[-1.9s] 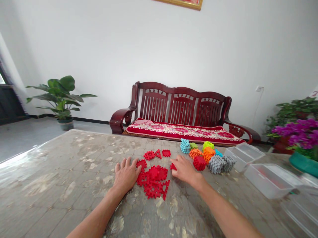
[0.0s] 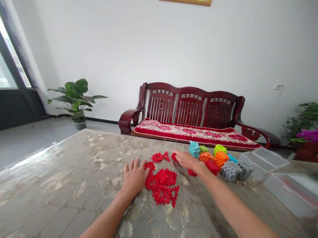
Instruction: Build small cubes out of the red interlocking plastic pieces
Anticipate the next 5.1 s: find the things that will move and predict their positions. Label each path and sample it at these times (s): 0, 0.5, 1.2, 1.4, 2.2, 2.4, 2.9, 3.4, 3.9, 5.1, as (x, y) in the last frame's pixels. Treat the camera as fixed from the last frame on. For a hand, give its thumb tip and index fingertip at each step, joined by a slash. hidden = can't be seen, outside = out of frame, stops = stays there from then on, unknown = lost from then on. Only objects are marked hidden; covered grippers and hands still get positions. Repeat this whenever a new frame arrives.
red assembled cube: (212, 167) (212, 167) (212, 167) (212, 167) (212, 167) (212, 167) (216, 169) (212, 167) (206, 163) (199, 159)
red square tile: (174, 157) (177, 160) (191, 169) (191, 168) (194, 169) stops
right hand: (176, 157)/(171, 154) (178, 166)/(173, 155) (197, 173)/(185, 158) (196, 174)/(185, 159) (206, 183)/(199, 170) (193, 175)/(188, 164) (211, 171)/(214, 163) (208, 171)/(217, 160) (204, 168)/(208, 157) (203, 163)/(204, 158)

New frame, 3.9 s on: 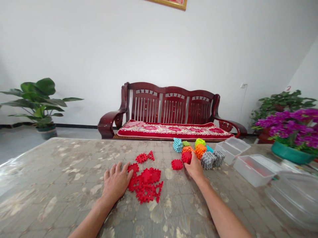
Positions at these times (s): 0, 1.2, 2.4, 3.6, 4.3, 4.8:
red square tile: (177, 165) (177, 165) (186, 168) (186, 166) (190, 167) (195, 167)
red square tile: (177, 164) (177, 164) (186, 166) (186, 165) (190, 165) (195, 166)
red square tile: (149, 175) (149, 175) (149, 175) (149, 175) (149, 175) (168, 177)
pile of red interlocking pieces: (146, 184) (146, 184) (146, 184) (147, 185) (154, 195) (161, 192)
left hand: (130, 171)/(128, 164) (130, 172)/(128, 164) (131, 172)/(129, 164) (141, 161)/(142, 156) (164, 162)/(164, 156) (163, 220)/(168, 181)
right hand: (186, 162)/(190, 151) (185, 157)/(186, 152) (186, 170)/(183, 164) (186, 166)/(188, 159) (191, 168)/(192, 160) (175, 184)/(166, 170)

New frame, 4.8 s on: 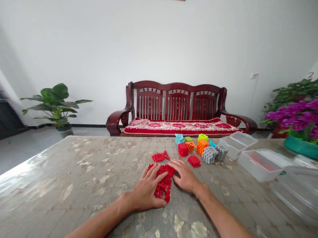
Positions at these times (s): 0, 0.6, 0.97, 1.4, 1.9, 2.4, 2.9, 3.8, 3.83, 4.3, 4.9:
red square tile: (169, 171) (180, 163) (180, 163) (182, 159) (192, 159) (192, 159) (193, 161) stops
pile of red interlocking pieces: (162, 184) (161, 174) stops
left hand: (163, 208)/(168, 174) (152, 170)/(152, 159) (139, 167)/(138, 160) (141, 168)/(141, 162) stops
right hand: (175, 177)/(168, 164) (181, 161)/(178, 164) (179, 166)/(180, 157) (182, 163)/(185, 155) (192, 161)/(197, 155) (192, 160)/(195, 152) (198, 164)/(195, 152) (200, 168)/(190, 161) (200, 168)/(190, 161) (199, 169)/(190, 158) (191, 163)/(193, 155)

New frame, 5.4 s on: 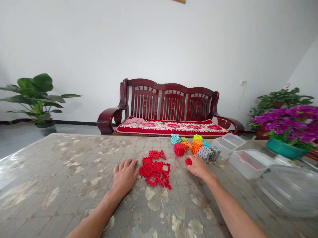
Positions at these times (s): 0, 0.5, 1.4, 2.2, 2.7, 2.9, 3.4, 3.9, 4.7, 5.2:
red square tile: hidden hidden hidden hidden hidden hidden hidden (158, 166) (167, 158) (169, 164)
left hand: (137, 168)/(137, 162) (137, 168)/(137, 162) (137, 168)/(137, 162) (137, 168)/(137, 163) (137, 168)/(137, 162) (137, 168)/(138, 162) (137, 168)/(137, 162) (138, 168)/(138, 162) (147, 175)/(146, 164) (142, 167)/(144, 164)
right hand: (190, 166)/(187, 160) (199, 171)/(186, 156) (195, 167)/(185, 160) (198, 168)/(189, 160) (196, 169)/(186, 158) (191, 170)/(188, 154) (188, 164)/(186, 159) (170, 166)/(169, 160) (168, 159)/(166, 158) (169, 168)/(166, 157)

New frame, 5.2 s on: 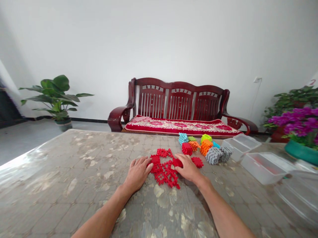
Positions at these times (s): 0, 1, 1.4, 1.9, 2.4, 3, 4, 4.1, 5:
red square tile: (177, 163) (197, 160) (195, 160) (194, 160) (197, 162) stops
red open square frame piece: (173, 167) (173, 167) (173, 167) (173, 167) (175, 167) (174, 162) (165, 166) (165, 166) (175, 163)
left hand: (151, 164)/(152, 161) (150, 164)/(153, 162) (150, 164)/(152, 162) (150, 164)/(152, 161) (151, 164)/(152, 162) (150, 165)/(152, 162) (161, 164)/(158, 172) (162, 163)/(159, 172) (147, 158)/(148, 157)
right hand: (177, 167)/(174, 156) (198, 163)/(192, 155) (193, 162)/(195, 150) (193, 162)/(193, 151) (174, 168)/(173, 164) (182, 162)/(174, 158) (171, 165)/(163, 160) (170, 165)/(162, 162) (173, 168)/(172, 156)

